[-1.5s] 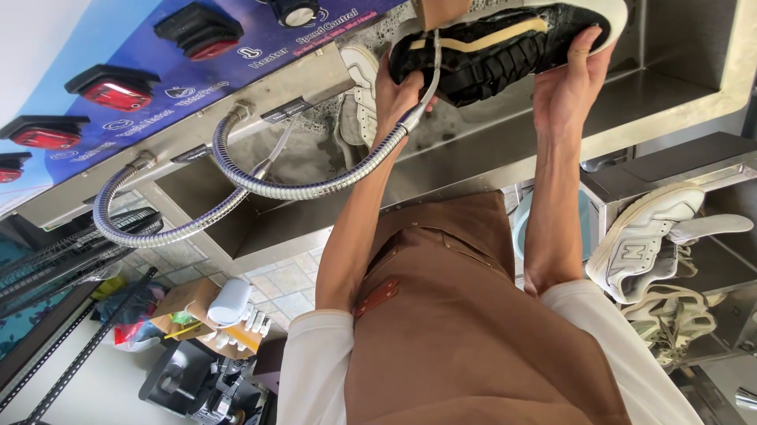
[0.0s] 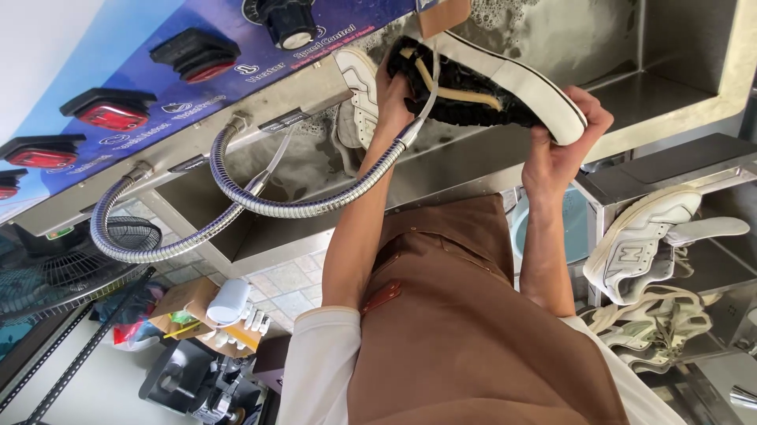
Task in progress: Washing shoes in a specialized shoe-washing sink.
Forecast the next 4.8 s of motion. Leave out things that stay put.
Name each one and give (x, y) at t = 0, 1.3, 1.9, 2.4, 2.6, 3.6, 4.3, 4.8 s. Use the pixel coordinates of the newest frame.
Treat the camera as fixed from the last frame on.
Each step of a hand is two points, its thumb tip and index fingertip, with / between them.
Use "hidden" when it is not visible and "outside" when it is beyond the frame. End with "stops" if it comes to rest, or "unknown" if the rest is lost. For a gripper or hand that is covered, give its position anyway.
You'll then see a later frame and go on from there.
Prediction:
black sneaker with tan stripe: (487, 85) (468, 71) (477, 98) (478, 101) (476, 101) (454, 81) (479, 156) (472, 211)
left hand: (408, 65)/(408, 39) (405, 61)/(409, 52) (407, 61)/(403, 41) (414, 67)/(420, 32) (412, 63)/(423, 28) (389, 90)/(365, 53) (396, 181)/(380, 127) (385, 225)/(406, 214)
right hand: (533, 125)/(572, 105) (491, 75)/(531, 53) (502, 136)/(543, 136) (511, 151)/(550, 159) (509, 155)/(547, 162) (506, 103)/(544, 73) (543, 159)/(576, 150) (545, 214)/(574, 207)

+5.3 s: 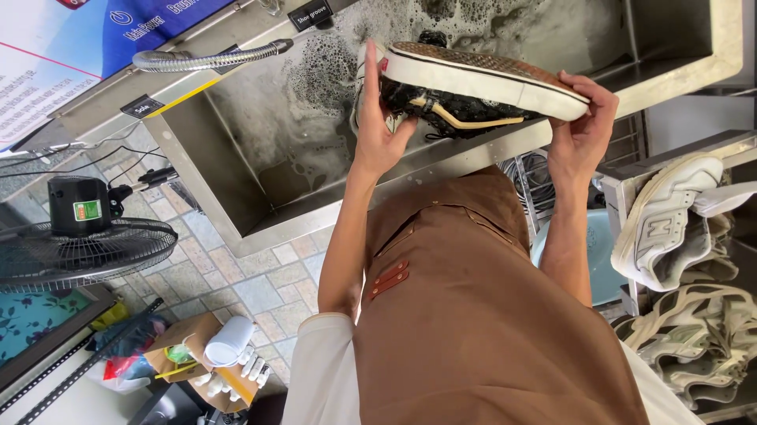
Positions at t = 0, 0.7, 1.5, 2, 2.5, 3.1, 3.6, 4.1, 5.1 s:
black sneaker with tan stripe: (479, 91) (509, 20) (481, 14) (467, 23) (470, 40) (462, 42) (455, 33) (461, 31) (516, 57)
left hand: (413, 120)/(373, 43) (441, 1)/outside (437, 41)/(417, 22) (398, 35)/(414, 32) (404, 43)/(416, 34) (400, 41)/(410, 35) (398, 34)/(416, 26) (404, 30)/(423, 24) (449, 57)/outside
right hand: (543, 105)/(578, 87) (558, 40)/(593, 7) (517, 5)/outside outside outside outside outside outside (602, 79)/(634, 70)

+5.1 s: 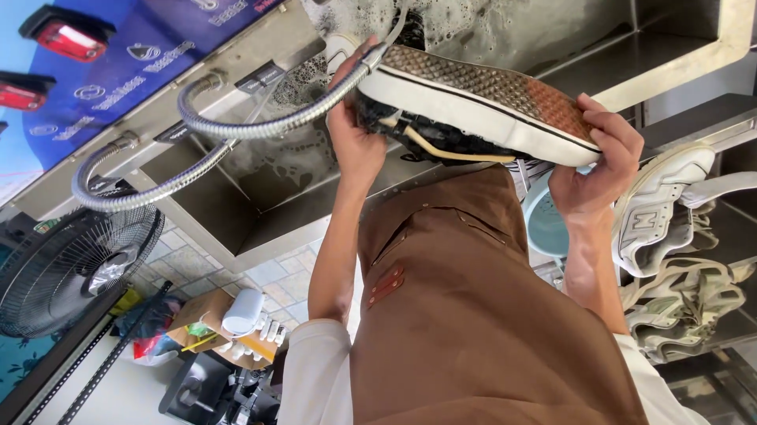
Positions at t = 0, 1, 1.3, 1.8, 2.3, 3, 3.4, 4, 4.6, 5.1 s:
black sneaker with tan stripe: (473, 109) (410, 150) (406, 122) (442, 79) (438, 49) (443, 49) (450, 48) (448, 63) (452, 83) (448, 86)
left hand: (404, 101)/(366, 50) (326, 173)/(309, 132) (316, 148)/(328, 155) (336, 72)/(352, 66) (367, 28)/(400, 10) (373, 31)/(396, 21) (370, 25)/(384, 21) (375, 20)/(404, 11) (378, 27)/(415, 26) (380, 31)/(405, 25)
right hand: (566, 127)/(595, 130) (484, 130)/(519, 101) (501, 83)/(480, 83) (488, 101)/(512, 71) (443, 67)/(482, 60) (437, 61)/(476, 53) (447, 63)/(485, 54) (442, 103)/(483, 93) (453, 144)/(493, 140) (447, 131)/(486, 126)

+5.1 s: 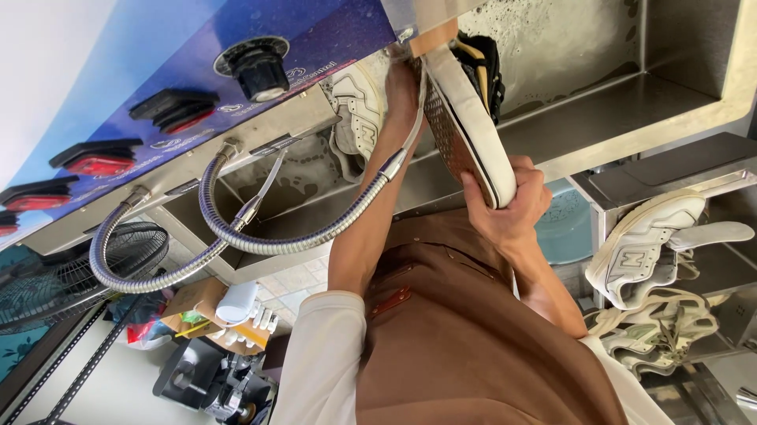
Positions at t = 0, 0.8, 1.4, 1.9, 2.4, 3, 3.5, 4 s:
black sneaker with tan stripe: (467, 116) (451, 106) (449, 108) (446, 122) (439, 122) (404, 146) (434, 171) (435, 181)
left hand: (396, 47)/(423, 41) (384, 51)/(406, 39) (457, 119)/(459, 105) (443, 119)/(447, 84) (420, 93)/(431, 101) (362, 146)/(388, 123) (358, 217)/(348, 195) (411, 208)/(398, 191)
right hand: (467, 171)/(509, 172) (458, 161)/(496, 150) (495, 179)/(504, 149) (501, 43)/(459, 45) (506, 38)/(460, 45) (475, 165)/(449, 160) (488, 183)/(492, 161) (498, 166)/(489, 150)

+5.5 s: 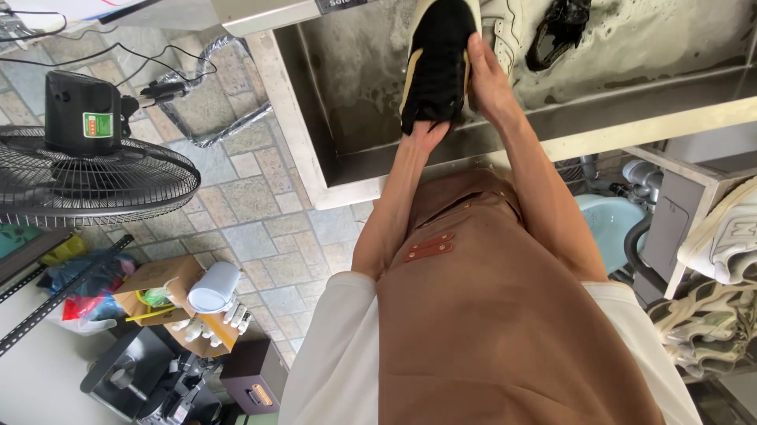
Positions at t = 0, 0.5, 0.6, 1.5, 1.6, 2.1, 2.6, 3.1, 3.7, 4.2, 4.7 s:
black sneaker with tan stripe: (438, 59) (421, 50) (407, 48) (447, 65) (450, 62) (467, 63) (466, 60) (465, 39) (465, 53) (472, 67) (477, 62)
flexible metal hose with nozzle: (520, 38) (520, 38) (520, 38) (520, 38) (520, 38) (561, 47) (573, 39) (563, 11) stops
left hand: (427, 80)/(437, 67) (416, 57)/(417, 44) (397, 52)/(402, 41) (438, 72)/(445, 56) (441, 71)/(447, 57) (457, 77)/(462, 62) (453, 69)/(462, 55) (458, 37)/(461, 23) (445, 32)/(457, 19) (445, 23)/(461, 9) (452, 21)/(465, 7)
right hand: (472, 38)/(454, 33) (475, 59)/(470, 47) (548, 32)/(577, 16) (511, 94)/(532, 50) (513, 92)/(531, 55) (507, 52)/(512, 48) (519, 46)/(530, 38) (523, 62)/(485, 67) (514, 33)/(457, 45) (508, 34)/(466, 45) (519, 24)/(470, 34)

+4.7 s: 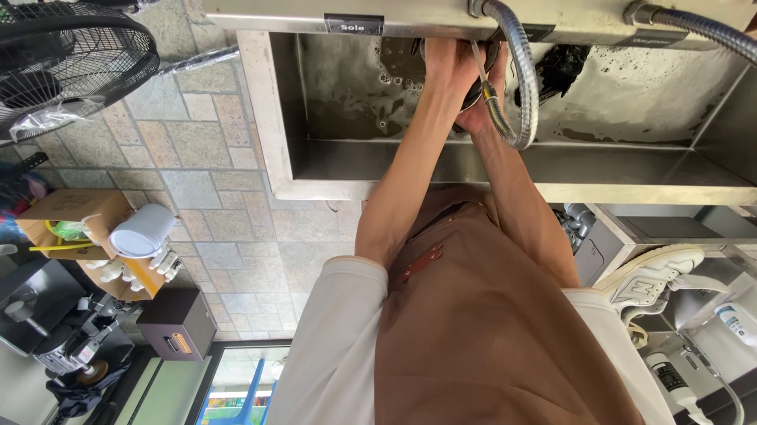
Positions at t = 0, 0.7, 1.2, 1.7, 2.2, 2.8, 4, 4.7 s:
black sneaker with tan stripe: (459, 65) (461, 17) (447, 42) (433, 78) (453, 33) (447, 49) (461, 119) (469, 109)
left hand: (444, 10)/outside (449, 2)/outside (453, 28)/(453, 30) (464, 52)/(453, 63) (430, 49)/(444, 38) (429, 53)/(431, 53) (396, 125)/(399, 108) (456, 92)/(455, 69)
right hand: (506, 40)/(457, 36) (502, 42)/(449, 40) (462, 41)/(420, 52) (437, 47)/(437, 56) (466, 55)/(420, 57) (463, 48)/(419, 58) (494, 127)/(454, 125) (499, 161)/(488, 146)

